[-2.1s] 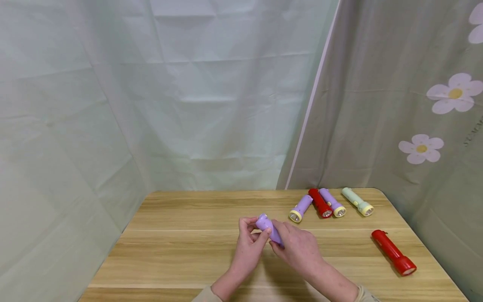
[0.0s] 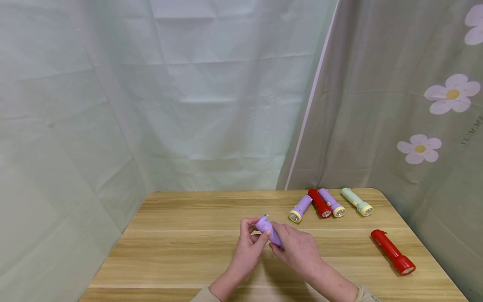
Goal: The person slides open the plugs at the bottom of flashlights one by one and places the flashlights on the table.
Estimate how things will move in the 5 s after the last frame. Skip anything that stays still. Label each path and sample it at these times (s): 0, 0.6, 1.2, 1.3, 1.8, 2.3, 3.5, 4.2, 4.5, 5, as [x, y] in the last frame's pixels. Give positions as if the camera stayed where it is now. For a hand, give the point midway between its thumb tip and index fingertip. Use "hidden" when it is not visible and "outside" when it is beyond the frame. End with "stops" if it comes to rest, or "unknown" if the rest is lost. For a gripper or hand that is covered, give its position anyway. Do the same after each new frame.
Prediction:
purple flashlight: [275, 236] [275, 236] [274, 237] [274, 237] [274, 237] [274, 237] [276, 239] [283, 237] [291, 235] [305, 235]
right hand: [263, 235] [263, 236] [263, 236] [263, 236] [264, 236] [264, 236] [265, 238] [271, 236] [279, 235] [294, 234]

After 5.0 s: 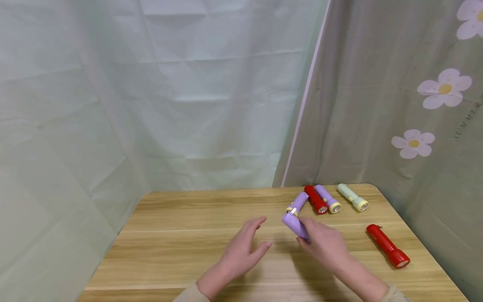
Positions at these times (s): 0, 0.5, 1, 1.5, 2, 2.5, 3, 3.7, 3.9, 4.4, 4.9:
purple flashlight: [302, 232] [319, 230] [337, 233] [352, 235] [353, 239] [356, 242] [358, 243] [360, 242] [359, 242] [362, 246] [362, 246]
left hand: [260, 230] [269, 246] [276, 263] [287, 271] [289, 263] [290, 263] [291, 265] [291, 267] [291, 268] [290, 266] [290, 258]
right hand: [291, 232] [308, 230] [327, 233] [343, 238] [345, 245] [349, 247] [351, 247] [352, 244] [352, 244] [353, 233] [355, 219]

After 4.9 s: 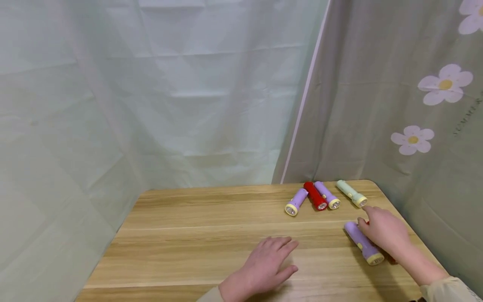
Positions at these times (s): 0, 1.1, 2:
left hand: [290, 255] [301, 241] [305, 244]
right hand: [355, 216] [345, 194] [348, 196]

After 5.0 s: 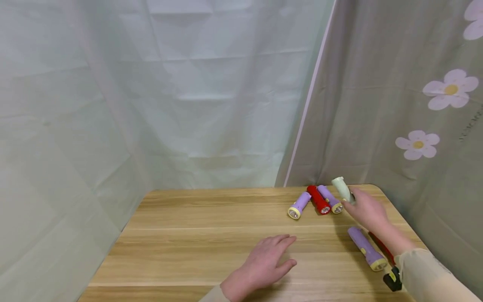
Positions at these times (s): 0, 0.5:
pale green flashlight: [346, 194] [331, 201]
right hand: [338, 197] [322, 201]

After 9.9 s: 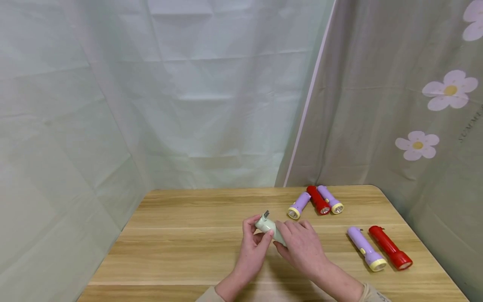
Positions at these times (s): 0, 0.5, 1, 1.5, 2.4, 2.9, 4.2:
pale green flashlight: [277, 233] [277, 233] [277, 233] [280, 232] [300, 229] [313, 230] [336, 244]
left hand: [259, 225] [259, 225] [260, 224] [262, 222] [266, 234] [275, 249] [291, 267]
right hand: [268, 234] [269, 235] [269, 234] [271, 232] [290, 232] [305, 234] [330, 252]

